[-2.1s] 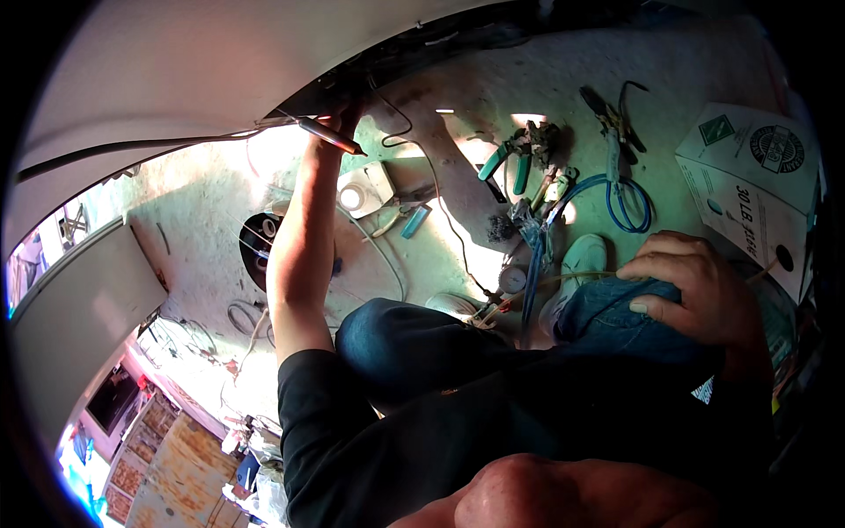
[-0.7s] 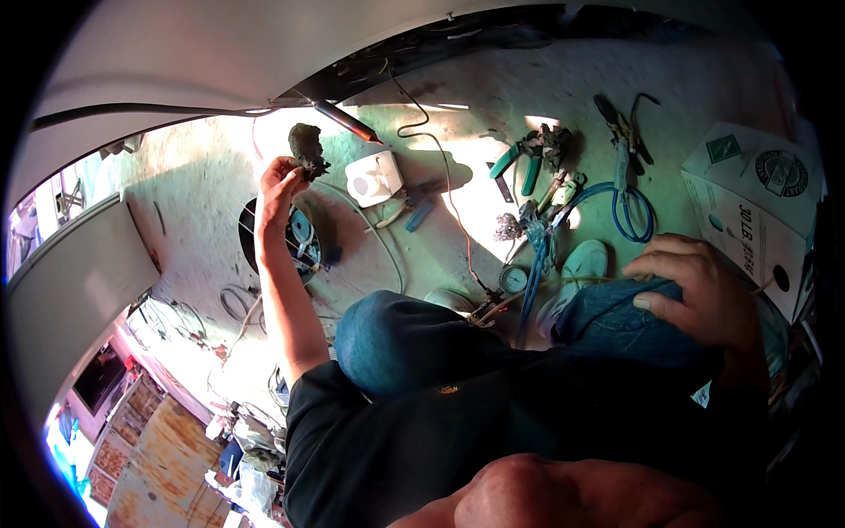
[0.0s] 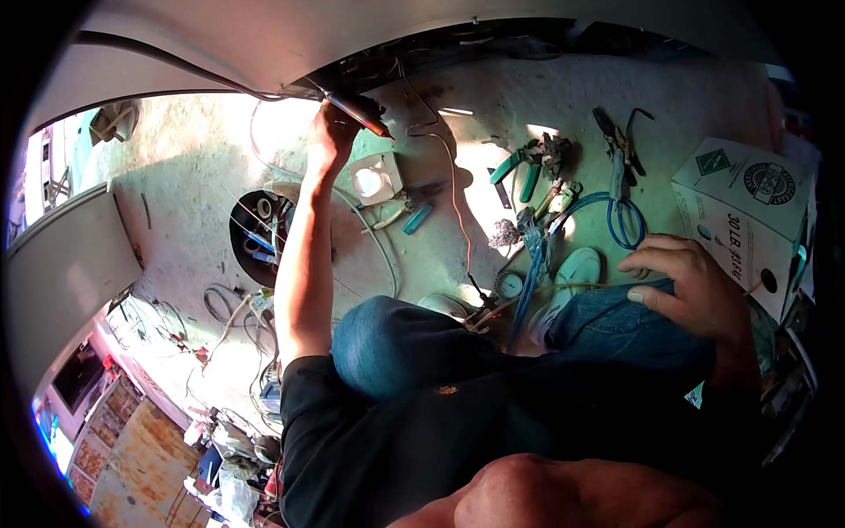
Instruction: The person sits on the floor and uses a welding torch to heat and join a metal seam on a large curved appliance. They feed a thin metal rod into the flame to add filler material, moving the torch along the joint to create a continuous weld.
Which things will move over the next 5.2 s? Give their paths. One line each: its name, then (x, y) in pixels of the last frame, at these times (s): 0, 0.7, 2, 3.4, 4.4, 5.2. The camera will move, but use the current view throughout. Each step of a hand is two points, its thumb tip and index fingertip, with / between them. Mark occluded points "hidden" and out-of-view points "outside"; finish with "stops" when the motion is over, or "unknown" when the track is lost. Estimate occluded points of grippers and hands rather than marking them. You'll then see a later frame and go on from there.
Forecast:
dark crumpled rag: (362, 110) (365, 85) (284, 173) (249, 254) stops
left hand: (356, 116)/(350, 107) (364, 87)/(356, 76) (266, 199)/(267, 186) (402, 187)/(408, 159) (506, 475)/(487, 448) (523, 499)/(503, 477)
right hand: (637, 297)/(629, 270) (640, 298)/(632, 272) (631, 284)/(622, 259) (670, 343)/(669, 308) (506, 323)/(510, 299) (474, 352)/(464, 352)

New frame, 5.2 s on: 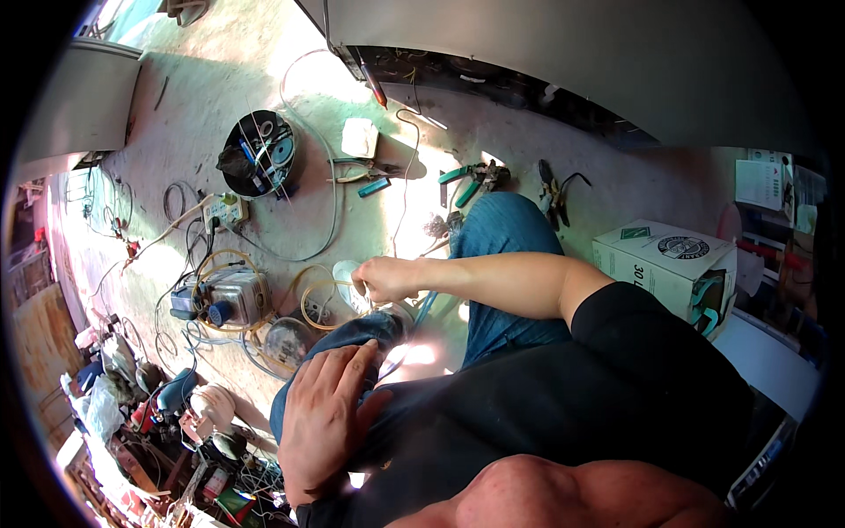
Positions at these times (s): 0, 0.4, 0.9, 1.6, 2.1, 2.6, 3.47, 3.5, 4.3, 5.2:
left hand: (385, 396)/(373, 347) (396, 388)/(392, 333) (398, 388)/(398, 351) (404, 400)/(404, 344) (405, 399)/(406, 343) (379, 362)/(370, 315) (363, 266)/(351, 245) (365, 262)/(353, 241) (352, 255)/(340, 235) (351, 243)/(336, 254)
right hand: (378, 296)/(370, 295) (385, 289)/(374, 292) (378, 297)/(371, 293) (376, 302)/(386, 294) (381, 303)/(393, 296) (382, 297)/(391, 293) (364, 314)/(370, 314) (365, 317)/(370, 316) unknown

